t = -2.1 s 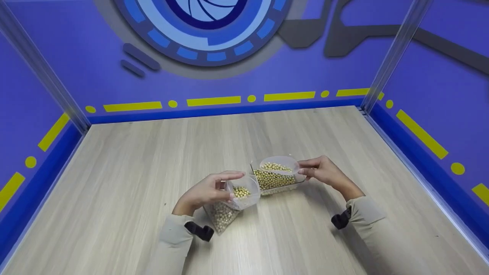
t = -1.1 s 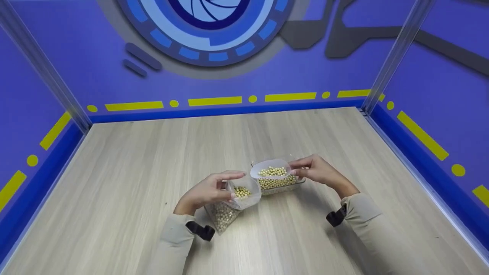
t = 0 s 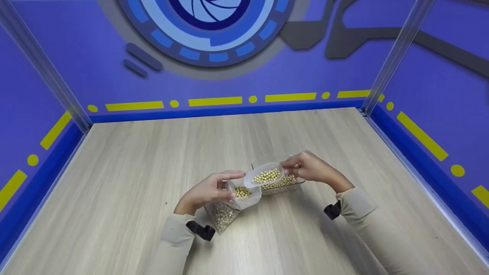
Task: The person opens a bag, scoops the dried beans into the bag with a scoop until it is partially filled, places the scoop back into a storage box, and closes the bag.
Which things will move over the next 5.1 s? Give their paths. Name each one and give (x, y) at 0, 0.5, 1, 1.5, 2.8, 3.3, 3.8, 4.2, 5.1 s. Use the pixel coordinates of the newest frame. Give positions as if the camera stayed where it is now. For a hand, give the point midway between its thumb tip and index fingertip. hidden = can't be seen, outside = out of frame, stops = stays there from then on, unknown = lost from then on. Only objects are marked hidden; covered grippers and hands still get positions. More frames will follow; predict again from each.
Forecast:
translucent plastic scoop: (266, 175) (265, 175) (264, 175) (264, 175) (272, 166) (279, 167) (278, 174) (276, 177) (275, 180)
left hand: (243, 189) (243, 189) (243, 190) (243, 190) (242, 189) (242, 190) (240, 188) (235, 187) (236, 178)
right hand: (285, 173) (286, 172) (286, 170) (284, 170) (291, 165) (298, 167) (295, 172) (294, 174) (278, 183)

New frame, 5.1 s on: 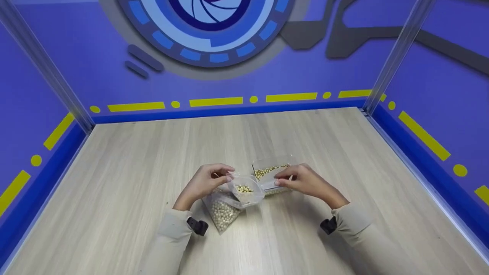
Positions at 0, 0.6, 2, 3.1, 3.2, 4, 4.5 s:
clear zip bag of dried beans: (231, 203) (230, 202) (242, 185) stops
left hand: (236, 178) (233, 180) (225, 169) (226, 170) (226, 170) (232, 170) (231, 170)
right hand: (278, 183) (265, 199) (271, 170) (269, 168) (268, 168) (263, 167) (264, 169)

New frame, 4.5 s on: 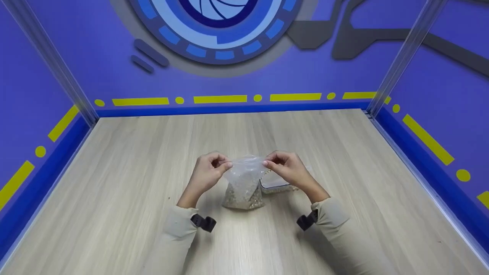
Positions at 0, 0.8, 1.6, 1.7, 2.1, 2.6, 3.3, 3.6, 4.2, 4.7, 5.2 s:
left hand: (234, 168) (237, 168) (241, 167) (242, 168) (242, 169) (244, 169) (241, 168) (240, 168) (239, 168) (236, 166) (230, 167)
right hand: (267, 167) (263, 167) (258, 168) (258, 168) (259, 171) (257, 169) (255, 169) (250, 168) (251, 167) (256, 165) (264, 164)

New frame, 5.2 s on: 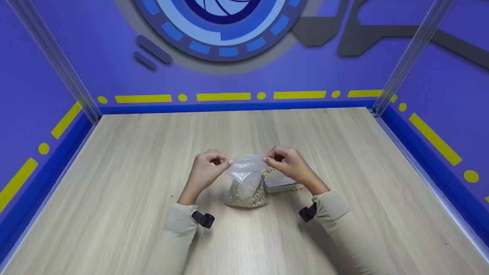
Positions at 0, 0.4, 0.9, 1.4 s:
left hand: (233, 166) (230, 165) (228, 164) (223, 158)

